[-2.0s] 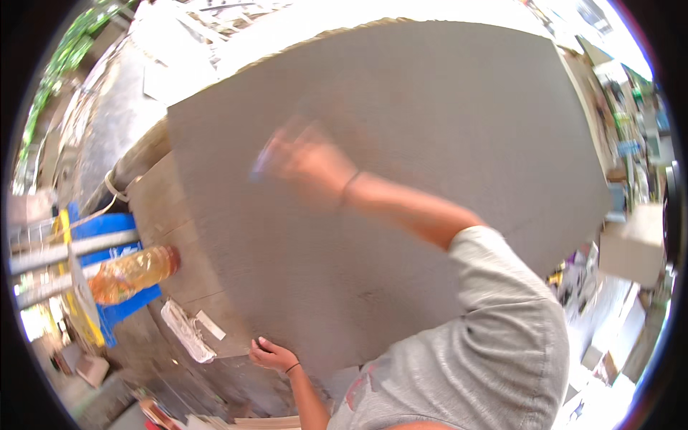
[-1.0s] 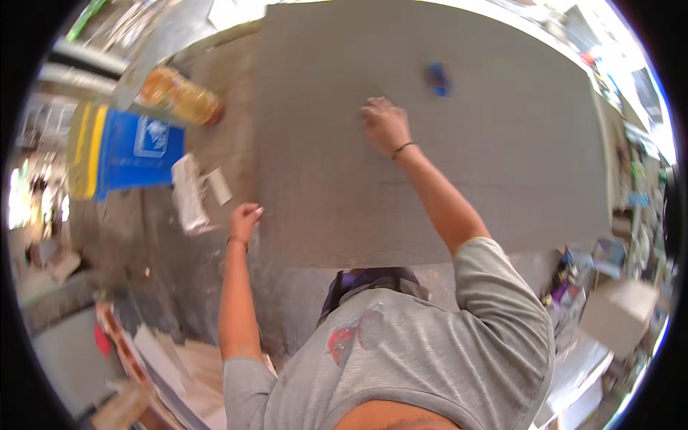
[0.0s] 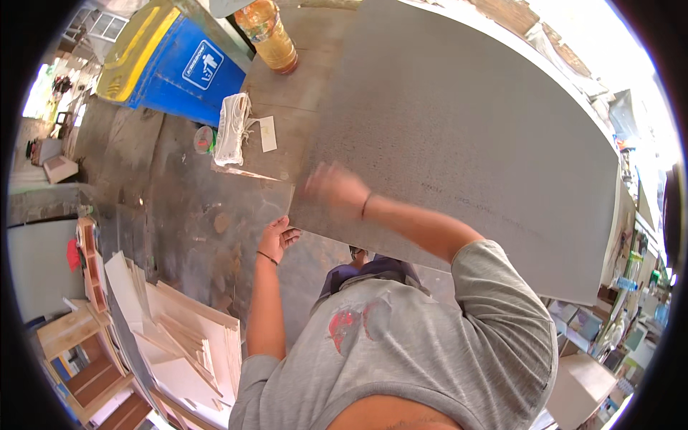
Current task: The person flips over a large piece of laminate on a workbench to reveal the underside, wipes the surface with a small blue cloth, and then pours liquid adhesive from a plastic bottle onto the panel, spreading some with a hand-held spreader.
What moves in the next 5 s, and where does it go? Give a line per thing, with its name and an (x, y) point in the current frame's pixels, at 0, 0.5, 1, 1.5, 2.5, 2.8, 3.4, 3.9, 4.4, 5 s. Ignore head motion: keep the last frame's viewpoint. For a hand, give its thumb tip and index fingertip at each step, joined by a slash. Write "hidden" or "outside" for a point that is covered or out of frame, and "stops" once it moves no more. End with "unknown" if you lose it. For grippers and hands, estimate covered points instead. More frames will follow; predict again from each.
large gray laminate sheet: (457, 145) (495, 188) (506, 194) (441, 157) (441, 157) (441, 157) (484, 182) (486, 169) (488, 161) (496, 175)
small blue and brown sanding cloth: (315, 181) (362, 233) (366, 256) (392, 173) (601, 238) (477, 177) (553, 145) (591, 141) (500, 123) (550, 125)
left hand: (285, 218)/(289, 218) (338, 227)/(343, 218) (335, 230)/(343, 217) (308, 202)/(291, 185) (393, 197)/(381, 178) (385, 203)/(371, 186) (408, 317)/(387, 324) (462, 262)/(430, 277) (465, 263)/(432, 272) (456, 263)/(423, 280)
right hand: (339, 192)/(321, 184) (367, 251)/(360, 227) (353, 276)/(350, 239) (383, 199)/(386, 179) (585, 246)/(591, 235) (465, 199)/(467, 178) (547, 169)/(547, 157) (583, 146)/(582, 141) (495, 142)/(484, 125) (551, 141)/(550, 130)

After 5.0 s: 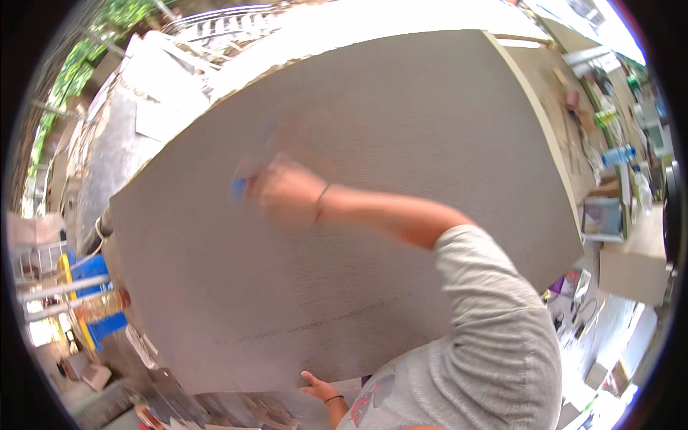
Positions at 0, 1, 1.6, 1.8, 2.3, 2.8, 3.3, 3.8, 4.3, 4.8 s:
large gray laminate sheet: (349, 204) (364, 203) (357, 175) (366, 178) (380, 185) stops
small blue and brown sanding cloth: (244, 186) (592, 228) (513, 339) (519, 314) (571, 220) (545, 251) (531, 179) (537, 153) (500, 88) (513, 36)
left hand: (303, 370)/(300, 386) (299, 365)/(284, 384) (399, 325)/(359, 319) (406, 323)/(368, 318) (408, 333)/(378, 325) (399, 271)/(364, 273) (394, 272)/(363, 274) (394, 268)/(363, 269) (395, 272)/(364, 271) (408, 261)/(375, 262)
right hand: (288, 179)/(276, 167) (581, 236)/(589, 225) (459, 316)/(455, 303) (455, 310)/(450, 295) (553, 242)/(555, 227) (519, 258)/(509, 246) (506, 183)/(494, 173) (494, 168)/(482, 161) (466, 108)/(454, 99) (514, 52)/(510, 39)

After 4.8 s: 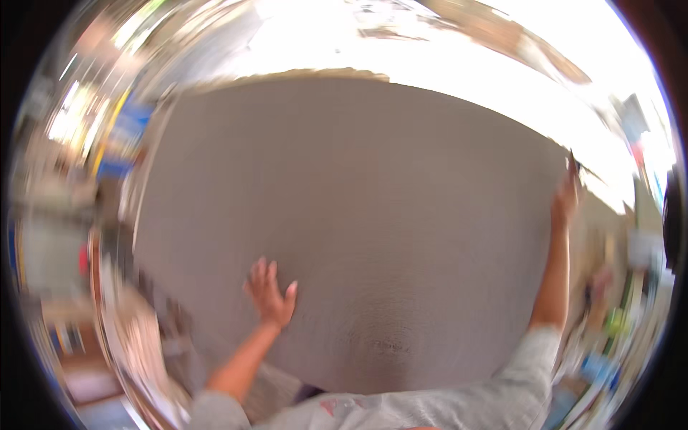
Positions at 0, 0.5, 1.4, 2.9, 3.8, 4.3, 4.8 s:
small blue and brown sanding cloth: (573, 164) (582, 212) (582, 303) stops
left hand: (292, 287)/(270, 267) (274, 282)/(274, 276) (210, 415)/(224, 402) (176, 340)/(185, 339) (121, 251)/(126, 247) (103, 168)/(99, 161) (116, 153)/(114, 140)
right hand: (563, 184)/(567, 166) (584, 284)/(596, 268) (243, 321)/(237, 304) (180, 209)/(193, 194) (129, 294)/(134, 289) (198, 357)/(205, 358) (179, 343)/(185, 345)

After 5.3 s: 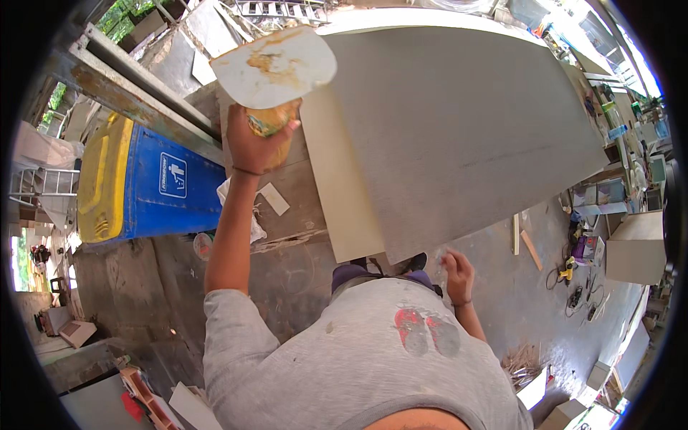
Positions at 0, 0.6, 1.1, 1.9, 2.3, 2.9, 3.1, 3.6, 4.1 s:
plastic bottle of amber adhesive: (269, 124) (476, 224) (544, 193) (441, 85) (516, 89) (553, 67) (539, 66) (568, 42) (553, 26)
white glue-stained spreader: (274, 67) (545, 206) (611, 193) (592, 140) (593, 129) (597, 132) stops
left hand: (295, 124)/(261, 96) (480, 244)/(500, 191) (546, 212)/(536, 152) (457, 129)/(425, 100) (496, 121)/(460, 85) (532, 113)/(506, 86) (519, 111)/(493, 84) (549, 72)/(530, 48) (535, 41)/(526, 25)
right hand: (450, 258)/(446, 253) (543, 207)/(532, 215) (600, 206)/(599, 217) (591, 154)/(587, 147) (592, 142)/(589, 134) (595, 143)/(593, 135) (594, 144)/(591, 136) (593, 145)/(590, 139) (594, 147)/(594, 143)

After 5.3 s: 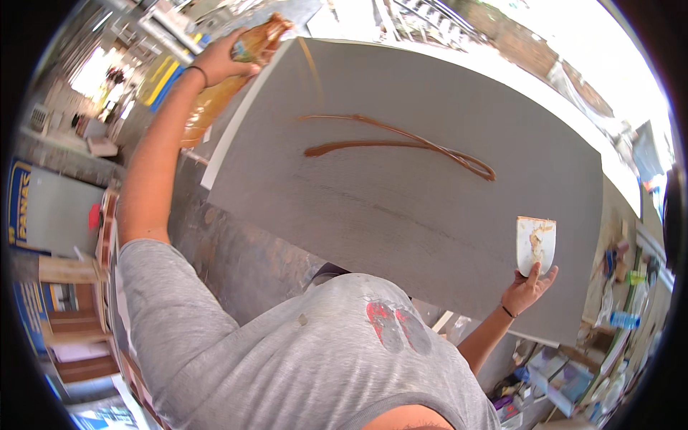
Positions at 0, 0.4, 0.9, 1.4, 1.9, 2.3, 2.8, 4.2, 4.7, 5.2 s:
large gray laminate sheet: (419, 172) (419, 172) (419, 172) (419, 172) (419, 172) (419, 172) (419, 172) (421, 174) (400, 172) (399, 181)
plastic bottle of amber adhesive: (229, 77) (200, 92) (215, 99) (205, 83) (195, 69) (199, 55) (197, 69) (193, 92) stops
white glue-stained spreader: (535, 245) (476, 196) (295, 93) (325, 152) (362, 217) (351, 197) (350, 212) (378, 253) (345, 246) (419, 227)
left hand: (252, 72)/(246, 32) (214, 96)/(203, 54) (217, 116)/(218, 74) (208, 84)/(204, 55) (198, 70)/(193, 52) (199, 60)/(194, 32) (203, 65)/(190, 57) (238, 167)/(235, 162) (223, 161)/(218, 158) (222, 162)/(217, 163)
right hand: (541, 265)/(546, 258) (484, 214)/(492, 204) (297, 114)/(301, 109) (325, 169)/(332, 157) (358, 228)/(373, 223) (348, 210)/(362, 205) (346, 223)/(358, 218) (381, 265)/(390, 255) (348, 255)/(357, 248) (413, 241)/(431, 235)

